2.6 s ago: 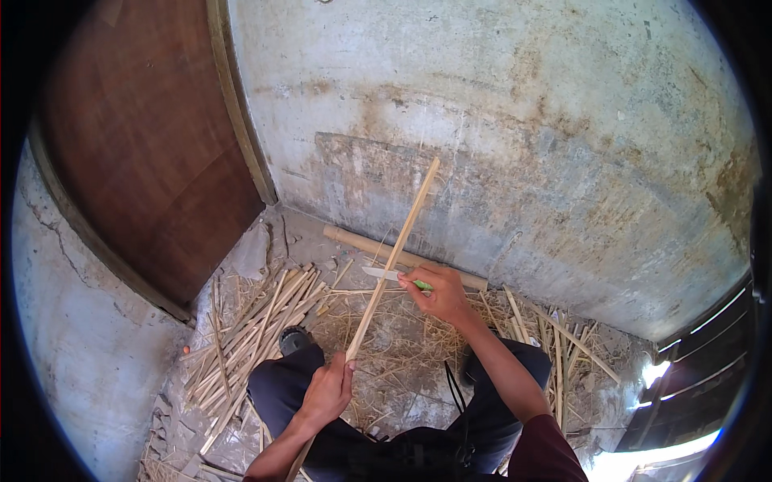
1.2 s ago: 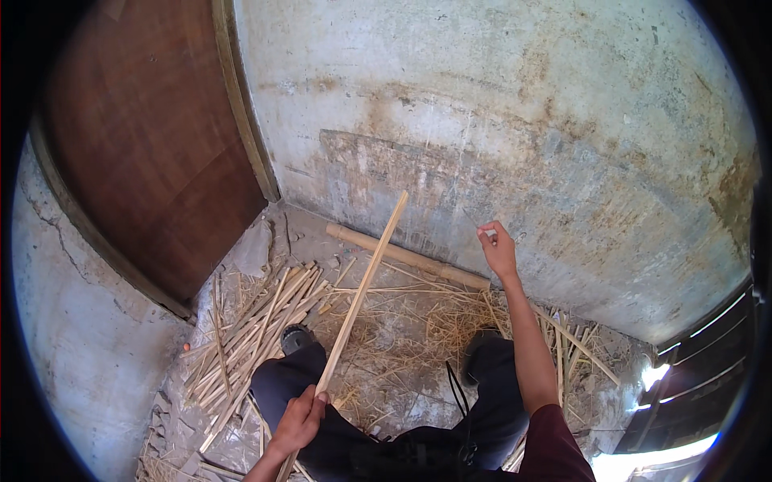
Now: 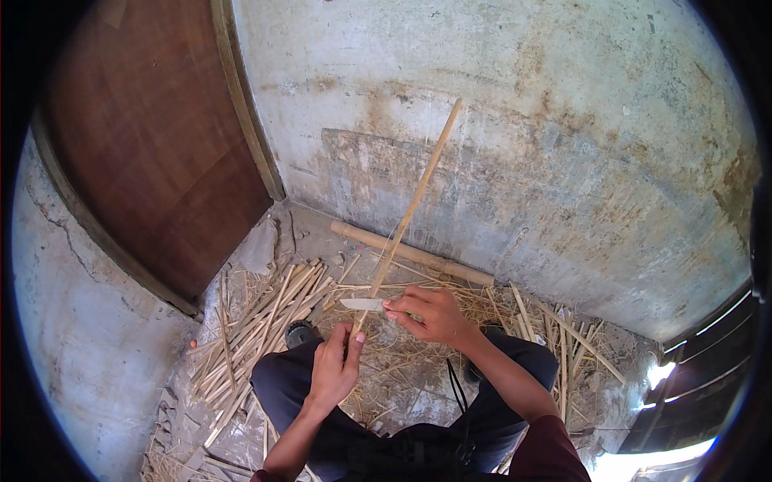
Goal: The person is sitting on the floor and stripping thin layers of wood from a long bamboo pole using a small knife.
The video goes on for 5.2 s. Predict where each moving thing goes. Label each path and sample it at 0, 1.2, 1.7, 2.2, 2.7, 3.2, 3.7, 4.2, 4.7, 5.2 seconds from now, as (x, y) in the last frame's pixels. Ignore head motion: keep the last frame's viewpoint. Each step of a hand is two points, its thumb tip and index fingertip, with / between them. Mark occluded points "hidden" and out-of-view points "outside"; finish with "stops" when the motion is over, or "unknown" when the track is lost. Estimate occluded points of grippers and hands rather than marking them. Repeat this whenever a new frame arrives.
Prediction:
long thin bamboo strip: (398, 237) (408, 230) (418, 225) (414, 221) (416, 222) (419, 221) (422, 215) (413, 215) stops
green-handled knife: (382, 305) (388, 313) (390, 318) (386, 317) (387, 318) (388, 320) (385, 318) stops
left hand: (360, 335)/(355, 335) (376, 335)/(366, 327) (385, 333)/(374, 327) (381, 329)/(373, 324) (377, 327)/(371, 324) (381, 328)/(373, 326) (379, 326)/(375, 326) (377, 324)/(374, 326) stops
right hand: (391, 316)/(387, 307) (397, 311)/(390, 300) (396, 316)/(390, 308) (395, 316)/(387, 308) (392, 317)/(389, 309) (395, 318)/(396, 312) stops

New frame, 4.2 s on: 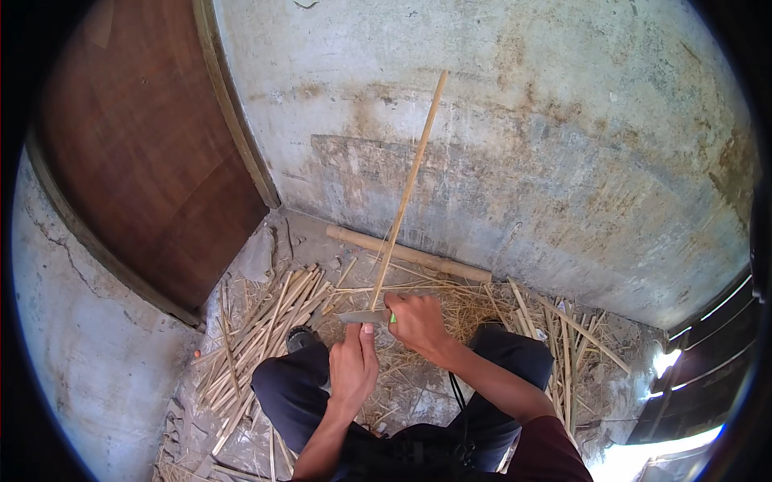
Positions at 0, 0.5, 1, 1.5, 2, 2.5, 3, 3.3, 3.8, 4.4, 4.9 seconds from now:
long thin bamboo strip: (399, 217) (398, 218) (397, 220) (400, 222) (401, 243) (403, 237) (394, 237) (394, 236) (398, 265) (414, 292) (405, 326)
green-handled knife: (379, 317) (379, 312) (377, 316) (380, 311) (416, 276) (380, 314) (376, 311) (379, 305) (434, 256) (466, 238) (484, 232)
left hand: (368, 326)/(366, 328) (369, 323)/(367, 322) (365, 322)/(364, 324) (370, 318)/(371, 323) (376, 336)/(369, 342) (373, 331)/(366, 336) (373, 331)/(363, 330) (372, 330)/(362, 331) (367, 361)/(357, 362) (364, 386)/(355, 387) (351, 411)/(342, 411)
right hand: (391, 314)/(394, 308) (393, 311)/(396, 309) (392, 318)/(393, 314) (395, 311)/(399, 308) (424, 276)/(424, 274) (395, 316)/(397, 316) (390, 316)/(389, 313) (393, 305)/(393, 302) (437, 261)/(436, 256) (467, 242)/(465, 235) (483, 237)/(486, 239)

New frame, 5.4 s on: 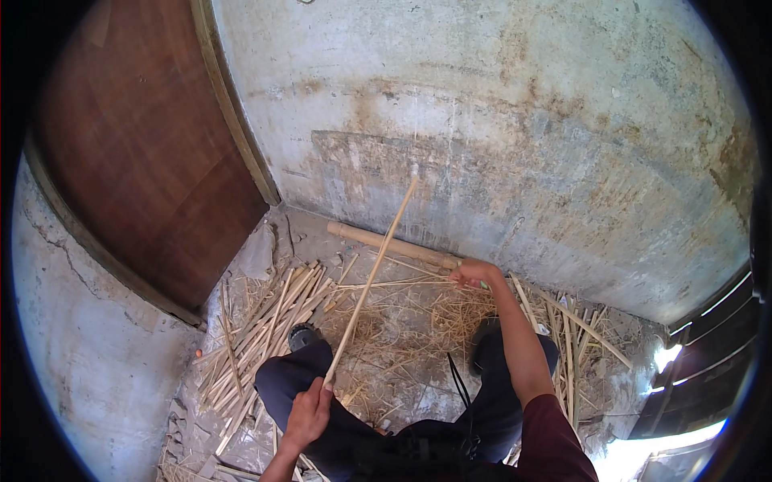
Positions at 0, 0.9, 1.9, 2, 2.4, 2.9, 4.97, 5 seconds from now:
long thin bamboo strip: (361, 301) (347, 219) (434, 228) (437, 223) (450, 263) (433, 274) (349, 252) (351, 252)
green-handled knife: (456, 278) (474, 264) (387, 316) (380, 298) (360, 278) (326, 240) (385, 285) (385, 285)
left hand: (330, 385)/(327, 391) (325, 327)/(315, 322) (379, 349)/(373, 341) (370, 345)/(362, 341) (351, 326)/(354, 316) (318, 270)/(329, 262) (387, 295)/(380, 297) (388, 296)/(380, 298)
right hand: (459, 284)/(457, 290) (457, 261)/(435, 267) (382, 318)/(374, 270) (404, 301)/(395, 253) (448, 273)/(446, 259) (457, 288)/(464, 291) (411, 297)/(395, 299) (410, 299)/(393, 300)

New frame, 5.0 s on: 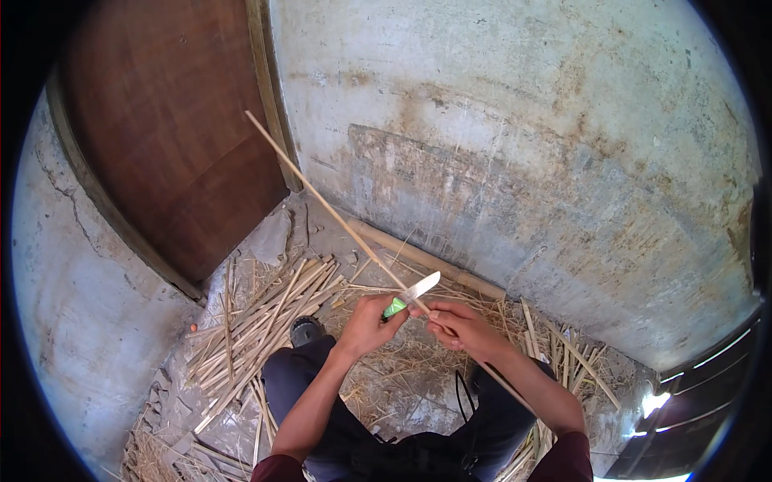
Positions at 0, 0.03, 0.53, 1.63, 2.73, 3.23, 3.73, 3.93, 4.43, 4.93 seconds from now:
long thin bamboo strip: (376, 259) (378, 259) (387, 264) (382, 266) (380, 265) (382, 257) (364, 251) stops
green-handled knife: (407, 298) (407, 298) (405, 299) (395, 294) (397, 293) (399, 283) (377, 269) stops
left hand: (408, 309)/(399, 309) (409, 310)/(400, 310) (405, 311)/(400, 311) (393, 305)/(385, 305) (394, 297)/(391, 292) (389, 281)/(386, 286) (368, 261)/(365, 271) (363, 263)/(360, 269) (359, 253)/(356, 269) (361, 253)/(357, 269)
right hand: (433, 314)/(416, 313) (432, 315)/(413, 314) (427, 321)/(418, 307) (430, 323)/(420, 320) (426, 319)/(428, 313) (424, 312)/(425, 306) (408, 309)/(409, 293) (409, 312)/(410, 296) (411, 317)/(411, 299) (414, 313)/(416, 291)

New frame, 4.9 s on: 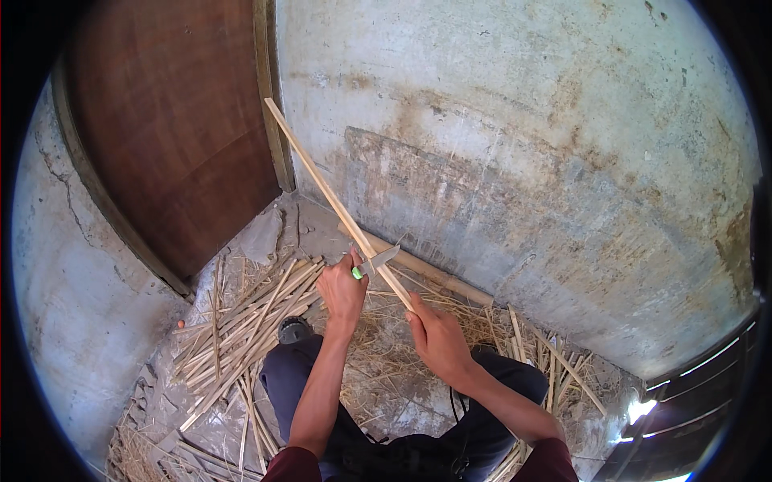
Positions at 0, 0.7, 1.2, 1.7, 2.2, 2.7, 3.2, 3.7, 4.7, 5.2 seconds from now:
long thin bamboo strip: (367, 248) (368, 257) (367, 246) (372, 257) (361, 257) (357, 250) (359, 253) (361, 254) (395, 295) (428, 321)
green-handled knife: (370, 264) (369, 265) (372, 262) (372, 269) (363, 264) (360, 263) (361, 260) (360, 260) (345, 249) (330, 234)
left hand: (356, 253)/(352, 269) (353, 253)/(350, 270) (359, 255)/(356, 271) (369, 274)/(363, 272) (365, 273)/(359, 264) (360, 268)/(353, 265) (355, 268)/(350, 262) (352, 265)/(348, 257) (342, 255)/(335, 256) (324, 248)/(316, 248)
right hand: (409, 313)/(411, 291) (410, 318)/(408, 298) (414, 317)/(417, 291) (414, 321)/(414, 295) (406, 324)/(405, 295) (406, 325)/(407, 292) (404, 325)/(402, 296) (410, 328)/(409, 298) (468, 384)/(466, 355) (520, 405)/(515, 386)

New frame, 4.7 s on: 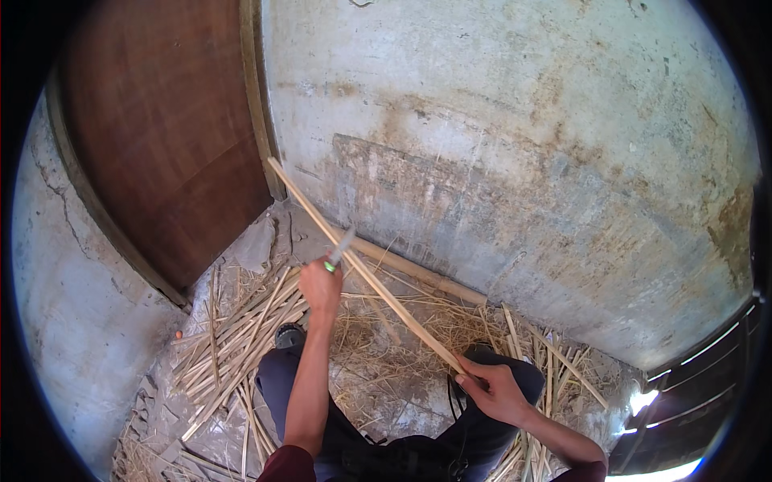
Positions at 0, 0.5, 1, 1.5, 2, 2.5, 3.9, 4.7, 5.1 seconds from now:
long thin bamboo strip: (386, 295) (420, 320) (471, 346) (486, 270) (397, 267) (382, 261) (390, 260) (392, 251) (390, 273)
green-handled knife: (338, 253) (323, 239) (276, 232) (327, 241) (402, 307) (402, 302) (406, 311) (405, 302) (371, 272)
left hand: (335, 259)/(328, 260) (318, 253)/(310, 253) (277, 248)/(266, 253) (340, 251)/(332, 255) (407, 303)/(414, 294) (405, 305)/(401, 308) (410, 314)/(395, 321) (402, 307)/(389, 314) (376, 278)/(361, 295)
right hand: (461, 381)/(458, 353) (516, 401)/(510, 382) (571, 397)/(564, 386) (526, 363)/(527, 344) (459, 357)/(459, 330) (442, 346)/(440, 321) (451, 353)/(450, 326) (448, 353)/(448, 325) (458, 378)/(459, 352)

